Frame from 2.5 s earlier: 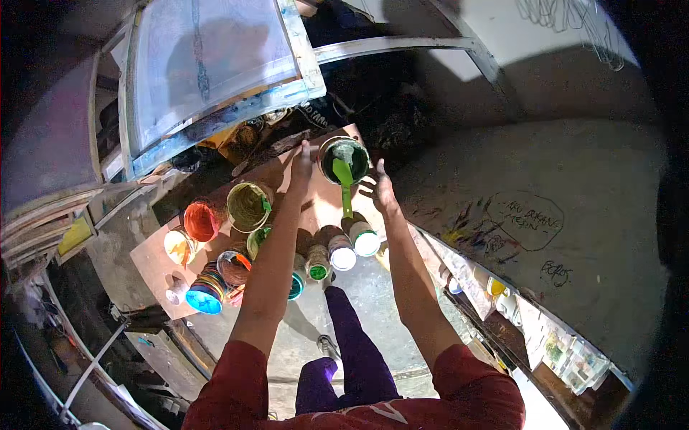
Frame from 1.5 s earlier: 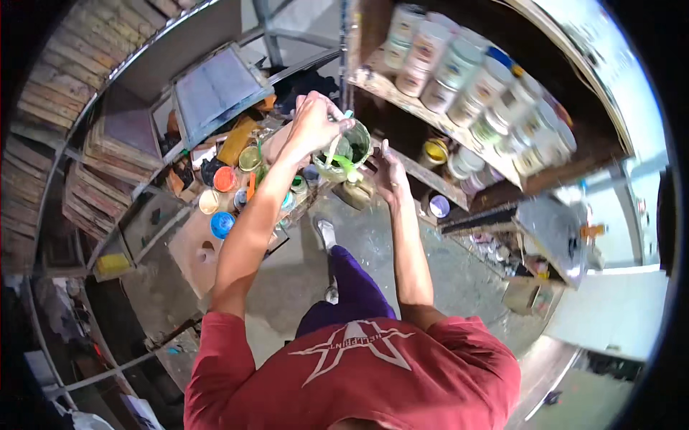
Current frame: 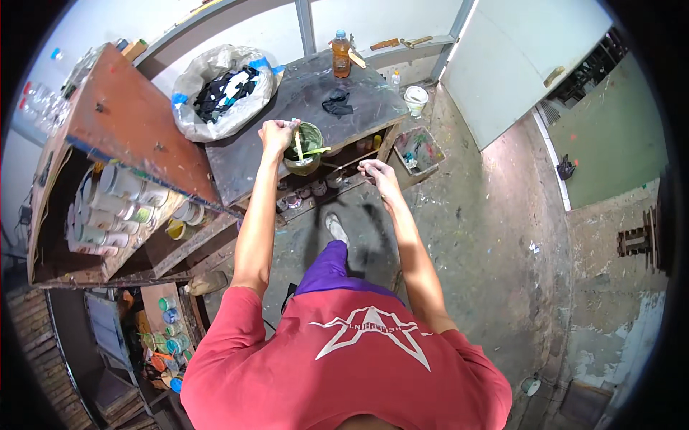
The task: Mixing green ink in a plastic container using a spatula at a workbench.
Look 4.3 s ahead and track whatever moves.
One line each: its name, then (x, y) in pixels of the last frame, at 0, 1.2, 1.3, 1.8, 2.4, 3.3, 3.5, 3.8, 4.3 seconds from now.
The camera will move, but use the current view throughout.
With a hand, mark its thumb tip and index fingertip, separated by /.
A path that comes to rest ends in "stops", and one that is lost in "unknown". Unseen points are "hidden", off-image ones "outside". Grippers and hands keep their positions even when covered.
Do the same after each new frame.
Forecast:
plastic tub of green ink: (303, 147) (302, 107) (302, 107) (302, 107) (303, 104) (308, 109) stops
lime green spatula: (314, 152) (311, 112) (311, 112) (311, 112) (313, 109) (313, 92) (314, 82) (331, 86) (340, 90)
black rag: (337, 103) (354, 96) (359, 97) (361, 97) (344, 88) stops
left hand: (298, 121)/(292, 131) (349, 141)/(344, 157) (355, 116)/(361, 132) (361, 115)/(359, 121) (299, 110)/(292, 115) (295, 116)/(291, 119) (296, 118)/(290, 119) (292, 114)/(282, 109) (289, 117)/(282, 115)
right hand: (365, 163)/(359, 163) (359, 114)/(362, 108) (358, 115)/(359, 109) (362, 105)/(362, 100) (324, 116)/(307, 107) (321, 75)/(316, 75) (325, 63)/(321, 63) (347, 72)/(343, 70) (368, 77)/(351, 77)

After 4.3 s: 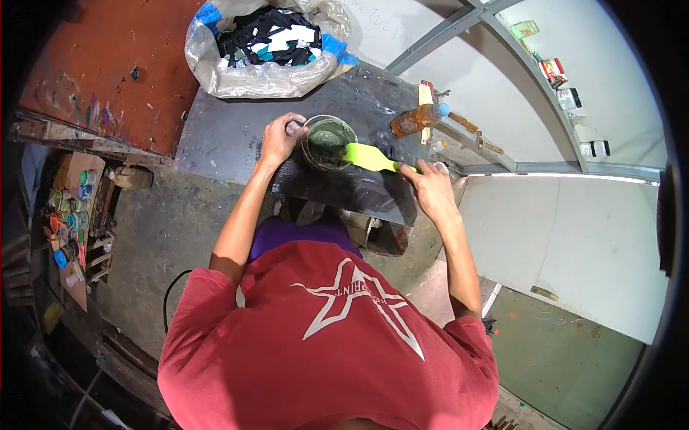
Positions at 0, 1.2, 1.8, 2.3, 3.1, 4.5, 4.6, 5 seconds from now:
plastic tub of green ink: (328, 143) (333, 142) (349, 134) (348, 138) (350, 142) (354, 154) stops
lime green spatula: (377, 161) (373, 142) (389, 136) (379, 118) (390, 139) (378, 188) (376, 190) (378, 198)
left hand: (305, 130)/(302, 120) (342, 168)/(327, 125) (338, 158)/(352, 114) (331, 157)/(359, 122) (330, 162)/(363, 126) (337, 175)/(352, 134) (342, 174)/(355, 135) (346, 171)/(353, 140)
right hand: (414, 181)/(401, 164) (421, 163)/(403, 143) (431, 157)/(413, 134) (419, 134)/(400, 119) (422, 153)/(408, 139) (413, 207)/(389, 192) (411, 209)/(387, 194) (392, 214)/(379, 200)

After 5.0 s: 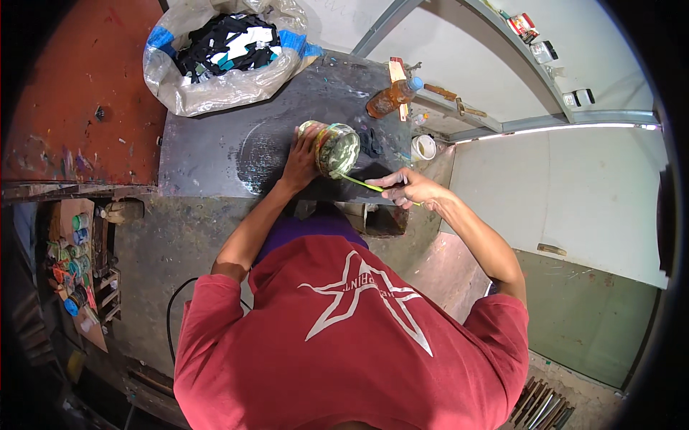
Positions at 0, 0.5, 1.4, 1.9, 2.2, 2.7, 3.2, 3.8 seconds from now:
plastic tub of green ink: (333, 149) (332, 146) (311, 136) (315, 136) (319, 137) (322, 139) (320, 141) (329, 136)
lime green spatula: (366, 185) (374, 170) (329, 122) (324, 133) (331, 128) (342, 120) (361, 145) (360, 141)
left hand: (329, 163)/(330, 132) (328, 160)/(322, 124) (294, 164)/(316, 119) (300, 159)/(327, 123) (309, 161)/(334, 122) (311, 162)/(333, 123) (307, 165)/(331, 121) (323, 154)/(325, 116)
right hand: (383, 199)/(367, 187) (388, 185)/(376, 166) (369, 125)/(352, 110) (359, 132)/(338, 118) (363, 124)/(345, 107) (376, 120)/(373, 111) (401, 154)/(395, 145) (389, 154)/(381, 140)

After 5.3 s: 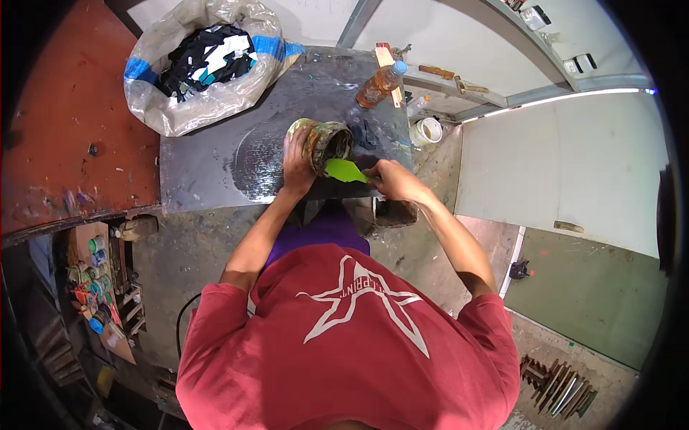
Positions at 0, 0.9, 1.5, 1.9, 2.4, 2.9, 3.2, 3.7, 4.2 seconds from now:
plastic tub of green ink: (322, 146) (304, 127) (306, 115) (307, 108) (310, 107) (314, 107) (313, 106) (314, 106) (308, 107)
lime green spatula: (351, 172) (339, 139) (325, 130) (333, 130) (334, 139) (339, 143) (339, 143) (340, 145) (355, 138)
left hand: (325, 157)/(316, 132) (314, 151)/(286, 114) (318, 139)/(289, 105) (320, 133)/(290, 101) (318, 122)/(293, 99) (321, 122)/(297, 100) (321, 121)/(294, 97) (323, 125)/(288, 95) (324, 131)/(294, 101)
right hand: (372, 182)/(363, 170) (374, 154)/(363, 142) (363, 161)/(346, 140) (370, 164)/(349, 141) (377, 178)/(353, 152) (382, 183)/(358, 157) (384, 184)/(360, 157) (390, 184)/(365, 157) (377, 171)/(369, 134)

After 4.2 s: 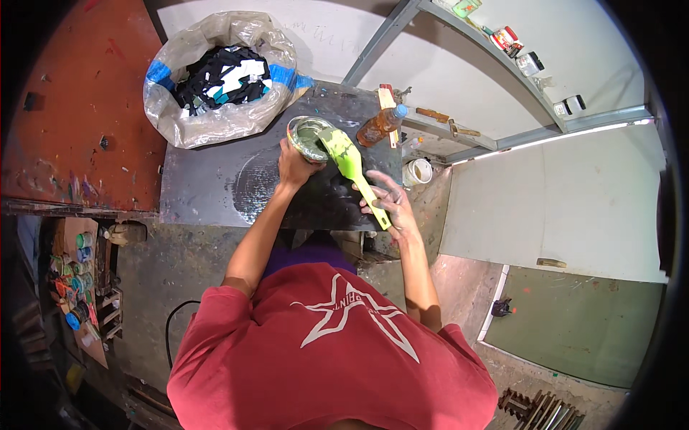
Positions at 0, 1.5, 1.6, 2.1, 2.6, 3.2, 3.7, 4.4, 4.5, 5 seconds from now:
plastic tub of green ink: (311, 140) (329, 157) (329, 157) (328, 160) (320, 151) (305, 147) stops
lime green spatula: (354, 174) (366, 169) (366, 171) (352, 191) (356, 182) (333, 152) (326, 157) (327, 157) (327, 160) (332, 153)
left hand: (324, 164)/(299, 133) (323, 179)/(319, 139) (323, 179)/(320, 139) (322, 180)/(322, 143) (319, 177)/(307, 137) (312, 174)/(291, 134) (310, 178)/(283, 135) (310, 177)/(285, 140) unknown
right hand: (372, 206)/(367, 171) (395, 193)/(379, 175) (392, 193)/(378, 177) (389, 216)/(362, 199) (377, 217)/(360, 190) (363, 189)/(350, 163) (359, 191)/(345, 167) (360, 187)/(345, 166) stops

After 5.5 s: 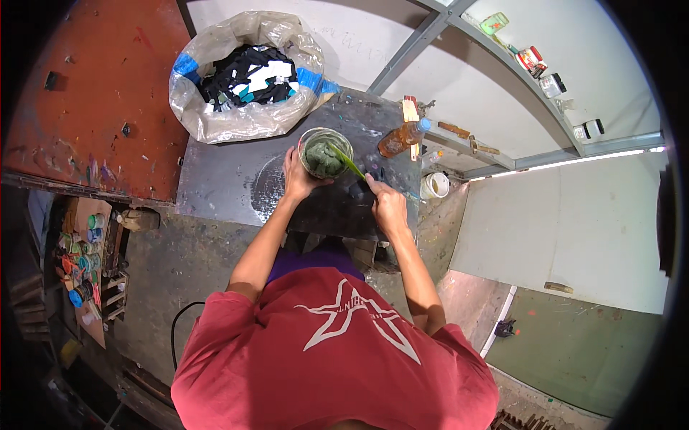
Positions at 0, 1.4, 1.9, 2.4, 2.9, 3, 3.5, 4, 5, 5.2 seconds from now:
lime green spatula: (349, 162) (356, 153) (351, 162) (356, 153) (346, 170) (343, 174) (355, 191) (362, 151) (359, 154) (353, 160)
right hand: (379, 195)/(367, 174) (382, 190)/(374, 167) (380, 203)/(368, 176) (385, 194)/(374, 171) (381, 199)/(368, 178) (380, 204)/(368, 183) (395, 218)/(380, 196) (399, 165)/(386, 152) (393, 175)/(387, 164) (386, 191)/(379, 176)

